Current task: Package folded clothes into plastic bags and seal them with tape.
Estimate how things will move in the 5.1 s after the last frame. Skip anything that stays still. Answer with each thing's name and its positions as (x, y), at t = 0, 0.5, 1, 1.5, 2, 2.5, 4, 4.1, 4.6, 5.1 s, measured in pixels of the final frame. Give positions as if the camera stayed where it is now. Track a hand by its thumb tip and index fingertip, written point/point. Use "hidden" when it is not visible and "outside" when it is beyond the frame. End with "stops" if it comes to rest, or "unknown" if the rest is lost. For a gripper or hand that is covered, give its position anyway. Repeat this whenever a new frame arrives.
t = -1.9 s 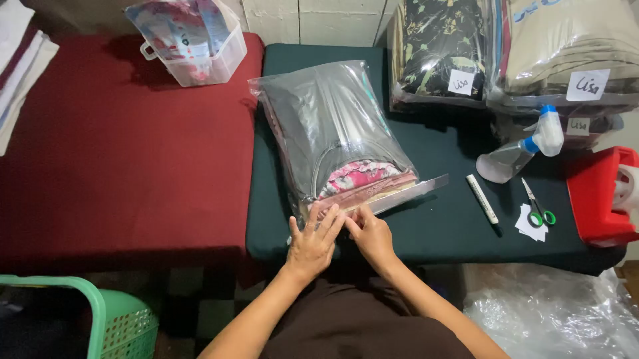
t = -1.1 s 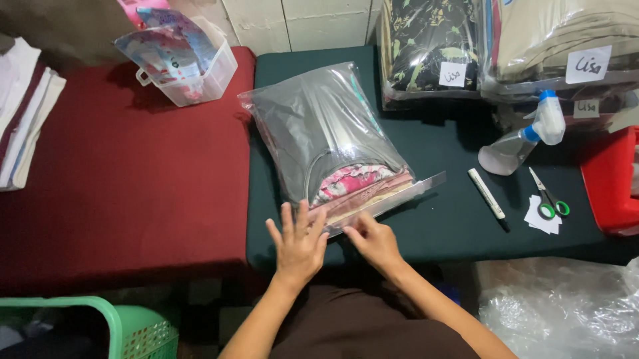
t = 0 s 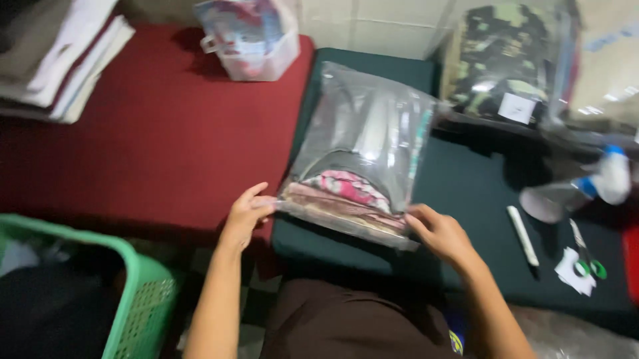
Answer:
clear plastic bag of folded clothes: (361, 155) (361, 154) (358, 155) (355, 153) (353, 154) (354, 152) (368, 155) (369, 154) (373, 161) (373, 160)
clear plastic ruler: (359, 229) (359, 229) (357, 231) (397, 247) (454, 269) (483, 239) (474, 232) stops
left hand: (270, 205)/(266, 185) (270, 204)/(273, 198) (267, 197)/(269, 196) (264, 194)/(266, 195) (263, 194)/(265, 194) (264, 194)/(262, 187) (336, 239)/(349, 230) (361, 247)/(376, 235) (395, 246)/(402, 239) (393, 247)/(398, 241)
right hand: (408, 219)/(409, 212) (417, 247)/(420, 246) (414, 250)/(415, 254) (454, 269)/(456, 278) (514, 296)/(508, 295) (535, 293)/(525, 292) (399, 254)/(407, 250) (405, 255)/(413, 254) (404, 260)/(402, 257) (400, 255)/(403, 249)

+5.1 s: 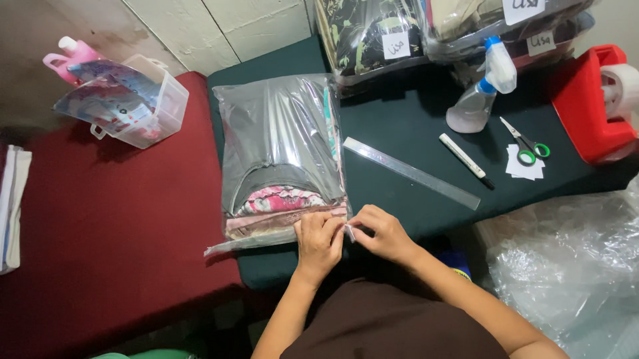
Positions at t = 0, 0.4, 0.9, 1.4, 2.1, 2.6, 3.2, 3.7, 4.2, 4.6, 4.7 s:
left hand: (342, 228)/(341, 221) (342, 226)/(341, 219) (342, 227)/(340, 221) (327, 235)/(333, 224) (225, 252)/(224, 241) (225, 248)/(226, 243) (228, 254)/(229, 243) (222, 247)/(228, 243) (241, 195)/(236, 177) (289, 149)/(260, 122) (287, 146)/(258, 123)
right hand: (353, 231)/(352, 225) (353, 230)/(358, 229) (351, 233)/(359, 227) (349, 227)/(352, 222) (346, 228)/(355, 220) (345, 232)/(352, 220) (352, 233)/(360, 220) (359, 225)/(366, 221) (345, 187)/(343, 174) (291, 138)/(285, 117) (268, 122)/(263, 98)

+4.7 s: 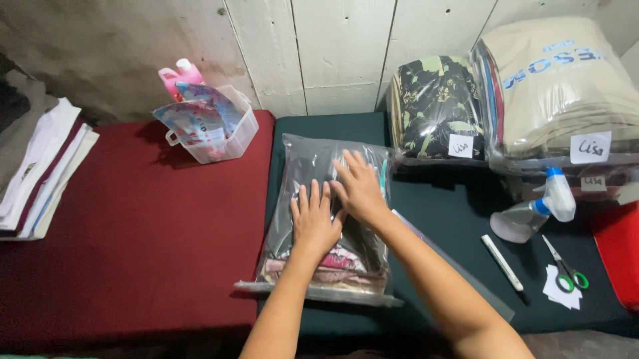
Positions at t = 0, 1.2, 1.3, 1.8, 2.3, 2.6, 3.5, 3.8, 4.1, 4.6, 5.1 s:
clear plastic bag of folded clothes: (329, 217) (334, 215) (336, 217) (338, 224) stops
clear plastic ruler: (457, 267) (457, 267) (457, 267) (447, 269) (471, 254) (443, 272) (395, 248) (389, 254) (375, 248) (372, 250) (366, 249)
left hand: (344, 211)/(325, 183) (380, 280)/(389, 263) (389, 308)/(400, 292) (389, 318)/(396, 304) (391, 316)/(394, 307) (395, 313)/(399, 295) (383, 312)/(388, 294) (392, 304)/(387, 301) (392, 296)/(389, 301) (389, 297)/(381, 302) (388, 295)/(383, 300)
right hand: (333, 185)/(336, 163) (401, 301)/(402, 295) (397, 319)/(400, 310) (451, 287)/(452, 270) (453, 285)/(453, 278) (419, 295)/(419, 289) (397, 301)/(395, 296) (395, 301)/(392, 297) (391, 299)/(397, 296) (393, 307)/(392, 300) (390, 317)/(394, 305)

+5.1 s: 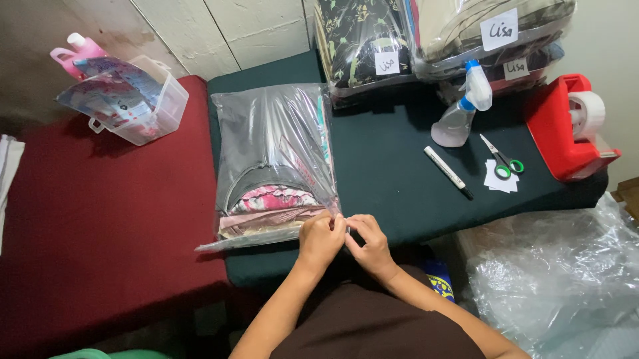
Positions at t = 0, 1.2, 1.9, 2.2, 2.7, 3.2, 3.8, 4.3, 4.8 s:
clear plastic ruler: (310, 179) (318, 184) (319, 185) (304, 176) (296, 170) (289, 175) (304, 201) (307, 195) (315, 194)
left hand: (340, 215)/(338, 221) (333, 213)/(330, 211) (333, 212)/(331, 210) (332, 209)/(328, 207) (326, 202)/(320, 206) (324, 205)/(321, 205) (329, 220)/(333, 218) stops
right hand: (346, 234)/(347, 223) (344, 229)/(342, 220) (346, 224)/(345, 220) (345, 219)/(342, 216) (340, 216)/(340, 214) (346, 219)/(342, 213) (352, 229)/(352, 229) (351, 223)/(356, 215) (347, 227)/(346, 220)

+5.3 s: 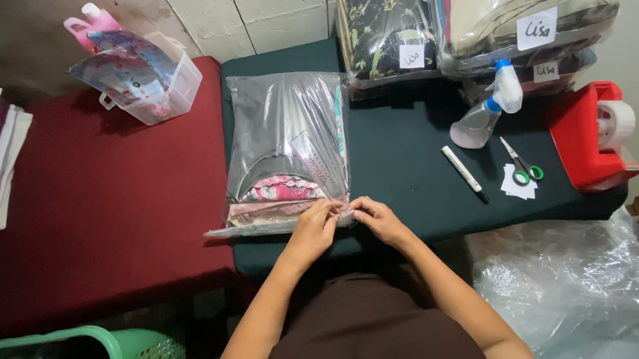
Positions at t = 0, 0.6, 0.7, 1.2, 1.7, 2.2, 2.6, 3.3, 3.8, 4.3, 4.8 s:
clear plastic ruler: (321, 174) (311, 173) (314, 174) (312, 170) (319, 173) (315, 173) (315, 176) (319, 181) (309, 174) (315, 169) (306, 167)
left hand: (334, 216)/(340, 205) (339, 210)/(335, 207) (338, 209)/(337, 208) (337, 207)/(339, 204) (341, 210)/(343, 208) (338, 209)/(342, 208) (339, 210)/(341, 208) (339, 210)/(340, 208) (338, 206)/(334, 200) stops
right hand: (354, 214)/(349, 212) (351, 215)/(348, 213) (351, 214)/(347, 213) (351, 213)/(350, 213) (356, 222)/(352, 213) (359, 216)/(360, 215) (357, 216)/(366, 214) (353, 223)/(352, 214) stops

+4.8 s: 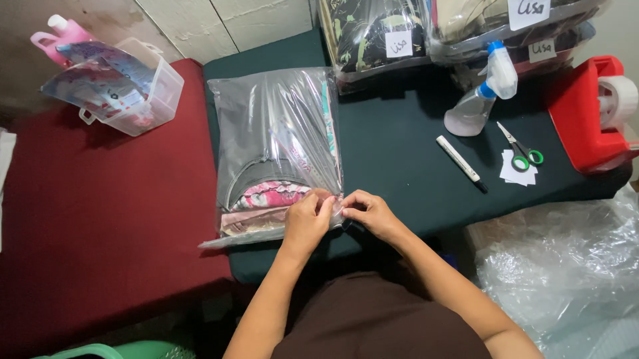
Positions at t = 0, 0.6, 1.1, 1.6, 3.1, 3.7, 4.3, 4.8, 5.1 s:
clear plastic ruler: (297, 165) (297, 157) (280, 149) (283, 148) (288, 153) stops
piece of clear tape: hidden hidden hidden hidden (616, 153) (375, 202) (340, 199) stops
right hand: (344, 212)/(344, 209) (348, 211)/(352, 198) (626, 138)/(636, 134) (633, 119)/(612, 138) (618, 165)/(618, 171) (379, 215)/(371, 195) (343, 214)/(345, 200) (344, 212)/(346, 196) (344, 212)/(349, 191)

